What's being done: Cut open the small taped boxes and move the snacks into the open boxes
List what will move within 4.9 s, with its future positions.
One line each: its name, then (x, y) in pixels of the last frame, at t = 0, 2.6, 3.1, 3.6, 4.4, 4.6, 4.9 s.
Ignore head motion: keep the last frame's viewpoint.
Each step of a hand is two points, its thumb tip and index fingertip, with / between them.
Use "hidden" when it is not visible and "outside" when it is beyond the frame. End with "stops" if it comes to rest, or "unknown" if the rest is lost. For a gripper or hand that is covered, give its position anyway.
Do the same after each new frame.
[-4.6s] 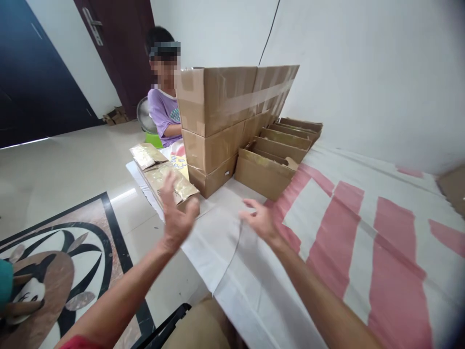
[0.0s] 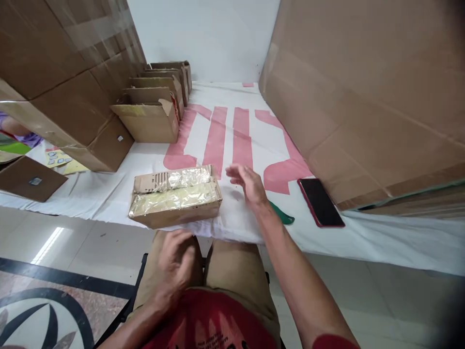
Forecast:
small taped cardboard box: (29, 178) (29, 178) (29, 178) (29, 178) (75, 175) (80, 178) (80, 177)
yellow sticker backing sheet: (73, 167) (84, 174) (92, 197) (131, 200) (148, 204) stops
left hand: (188, 247)/(190, 233) (83, 183)/(90, 186) (87, 212)/(94, 214) (132, 214)/(134, 216) (90, 181)/(83, 160) (80, 174)/(82, 156) (79, 194)/(86, 155)

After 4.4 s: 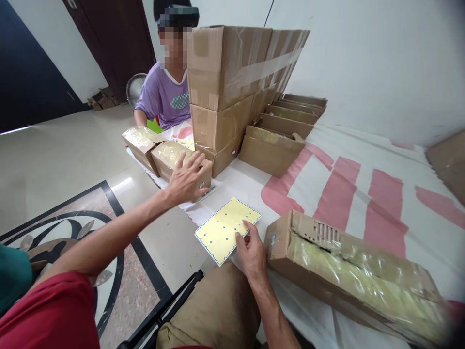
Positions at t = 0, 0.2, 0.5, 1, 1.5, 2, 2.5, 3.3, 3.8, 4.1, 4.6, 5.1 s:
small taped cardboard box: (180, 165) (181, 168) (181, 167) (181, 168) (183, 162) (185, 165) (182, 159) (179, 156) (177, 154) (180, 155) (184, 167) (187, 170)
bunch of small blue-edged stickers: (187, 176) (187, 176) (187, 176) (196, 183) (205, 189) (200, 191) (204, 181) (205, 176) (206, 175) (196, 187) (233, 185) hidden
left hand: (205, 187)/(210, 167) (201, 177)/(208, 163) (193, 194)/(211, 163) (186, 185)/(211, 160) (175, 170)/(193, 139) (181, 171)/(199, 142) (178, 170)/(198, 139) unknown
right hand: (239, 232)/(242, 222) (230, 242)/(237, 226) (218, 195)/(222, 183) (204, 167)/(202, 160) (203, 194)/(207, 185) (198, 193)/(196, 194) (200, 182)/(199, 178) (205, 180)/(201, 180) (207, 174)/(202, 175) (200, 192)/(197, 192) (221, 180)/(222, 185) (173, 130)/(177, 128)

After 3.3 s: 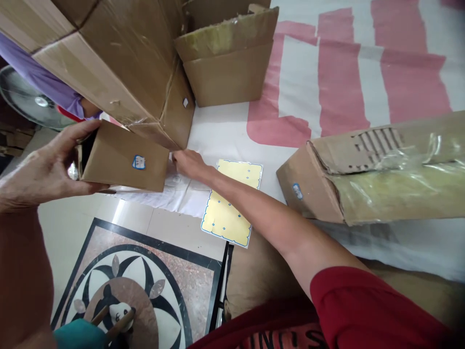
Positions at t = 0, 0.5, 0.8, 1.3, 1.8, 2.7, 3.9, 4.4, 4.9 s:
small taped cardboard box: (123, 158) (121, 157) (121, 157) (133, 170) (141, 170) (138, 167) (134, 176) stops
bunch of small blue-edged stickers: (174, 158) (173, 156) (173, 177) (208, 156) hidden hidden hidden hidden hidden
right hand: (176, 164)/(172, 167) (173, 156)/(168, 160) (180, 181)/(177, 183) (186, 158)/(191, 163) (80, 131)/(85, 124) (22, 108)/(52, 123) (210, 204)/(207, 195) (228, 204)/(223, 207) (257, 265)/(241, 263)

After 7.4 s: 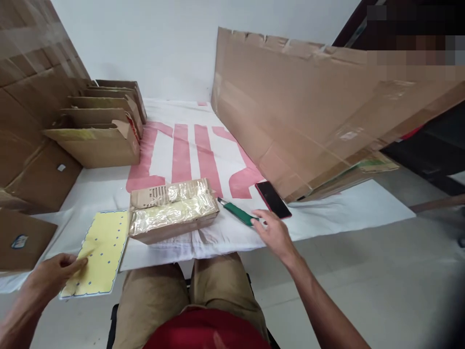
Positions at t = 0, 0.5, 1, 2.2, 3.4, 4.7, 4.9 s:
small taped cardboard box with printed flap: (174, 209) (174, 209) (174, 209) (177, 203) (188, 206) (185, 211) (180, 218)
green utility knife: (238, 212) (238, 212) (238, 212) hidden (230, 204) (230, 218) (236, 233)
yellow sticker backing sheet: (100, 252) (210, 247) (246, 180) (241, 187) stops
right hand: (253, 220)/(248, 216) (267, 265)/(227, 223) (251, 174)/(251, 170) (201, 204)/(205, 204) (239, 207)/(233, 203) (233, 221)/(231, 213) (233, 211)/(230, 199)

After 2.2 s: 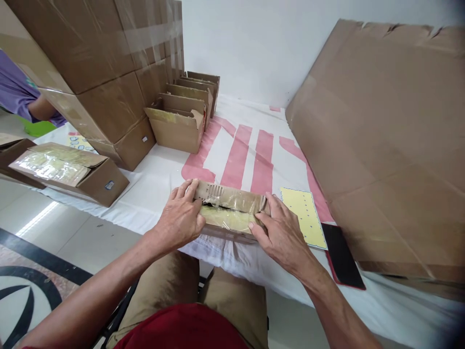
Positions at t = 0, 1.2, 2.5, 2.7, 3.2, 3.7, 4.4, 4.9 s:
small taped cardboard box with printed flap: (229, 209) (238, 217) (239, 224) (234, 230) (229, 226) (227, 234) (227, 242) (234, 216)
green utility knife: hidden (281, 233) (275, 250) (289, 263) stops
red snack packet: hidden hidden (232, 226) (232, 226) (232, 226) (222, 226) (227, 191) (212, 173)
left hand: (197, 213)/(200, 211) (212, 210)/(211, 211) (208, 213)/(211, 210) (191, 233)/(202, 233) (205, 244)/(208, 238) (208, 230)/(195, 229) (191, 223)/(189, 199) (184, 171)/(182, 154)
right hand: (252, 221)/(254, 222) (291, 243)/(283, 233) (276, 254)/(276, 243) (289, 247)/(290, 232) (257, 190)/(254, 197) (235, 221)/(230, 220) (257, 193)/(251, 190) (251, 146)/(235, 139)

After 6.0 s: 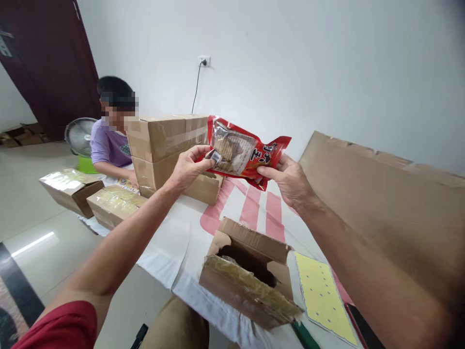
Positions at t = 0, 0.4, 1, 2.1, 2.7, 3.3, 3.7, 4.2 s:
small taped cardboard box with printed flap: (248, 274) (248, 274) (248, 274) (192, 209) (188, 196) (188, 197) (190, 196) (203, 182)
red snack packet: (246, 154) (197, 193) (200, 196) hidden hidden hidden hidden hidden
open cardboard box: (206, 187) (206, 187) (206, 187) (206, 187) (206, 187) (206, 187) (206, 187) (216, 167)
right hand: (256, 169)/(262, 158) (204, 191)/(206, 191) unknown

